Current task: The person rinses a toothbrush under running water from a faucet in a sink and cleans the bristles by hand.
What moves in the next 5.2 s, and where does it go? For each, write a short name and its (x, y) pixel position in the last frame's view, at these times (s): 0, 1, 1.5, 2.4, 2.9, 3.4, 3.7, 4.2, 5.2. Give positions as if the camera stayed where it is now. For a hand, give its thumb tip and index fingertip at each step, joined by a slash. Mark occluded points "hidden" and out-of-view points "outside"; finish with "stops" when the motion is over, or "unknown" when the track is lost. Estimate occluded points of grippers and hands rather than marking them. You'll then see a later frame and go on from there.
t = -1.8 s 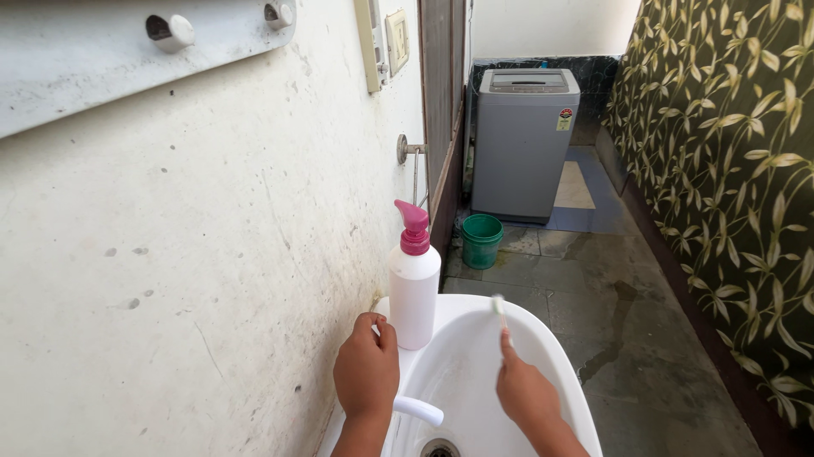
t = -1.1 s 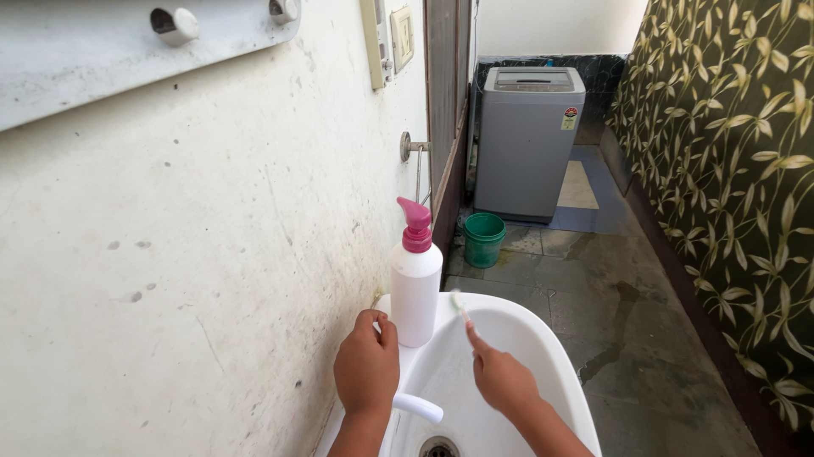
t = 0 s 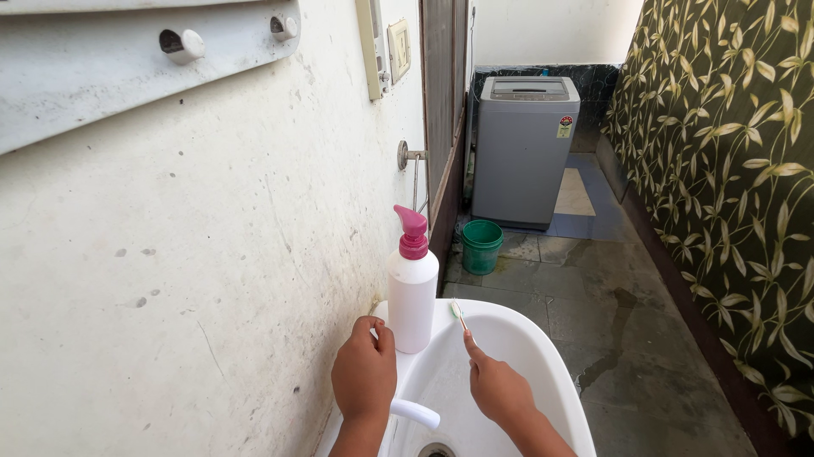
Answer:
white toothbrush with green bristles: (464, 328) (463, 323) (472, 327) (514, 338) (507, 334) (499, 298) (475, 297) (488, 291) (519, 298)
right hand: (476, 365)/(469, 336) (472, 355)/(464, 325) (482, 364)/(475, 333) (512, 376)/(518, 345) (532, 328)/(526, 330) (517, 288)/(519, 291) (488, 288)/(491, 288) (505, 279)/(509, 279) (532, 288)/(531, 294)

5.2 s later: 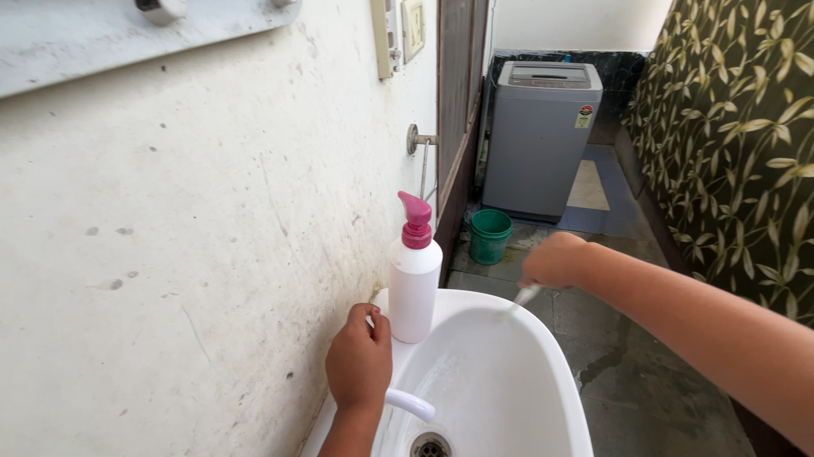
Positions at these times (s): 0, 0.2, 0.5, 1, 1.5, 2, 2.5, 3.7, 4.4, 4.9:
white toothbrush with green bristles: (525, 294) (559, 320) (527, 309) (546, 316) (568, 338) (597, 346) (582, 316) (562, 348) (543, 331) (546, 337)
right hand: (540, 286)/(538, 291) (574, 307)/(559, 317) (540, 306)/(533, 307) (583, 309)/(540, 318) (629, 339)/(565, 332) (666, 359)/(596, 337) (632, 338)/(589, 310) (601, 376)/(566, 344) (572, 374)/(552, 339) (573, 381)/(553, 341)

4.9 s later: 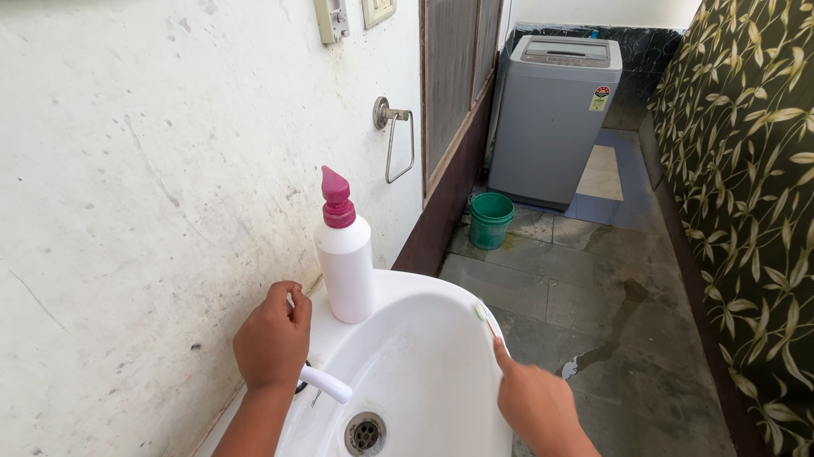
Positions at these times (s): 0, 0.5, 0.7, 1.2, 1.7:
white toothbrush with green bristles: (493, 334) (497, 340) (482, 322) (431, 348) (424, 304)
right hand: (513, 382)/(501, 338) (518, 389)/(507, 348) (501, 370)/(489, 327) (454, 385)/(440, 352) (447, 327)/(427, 307)

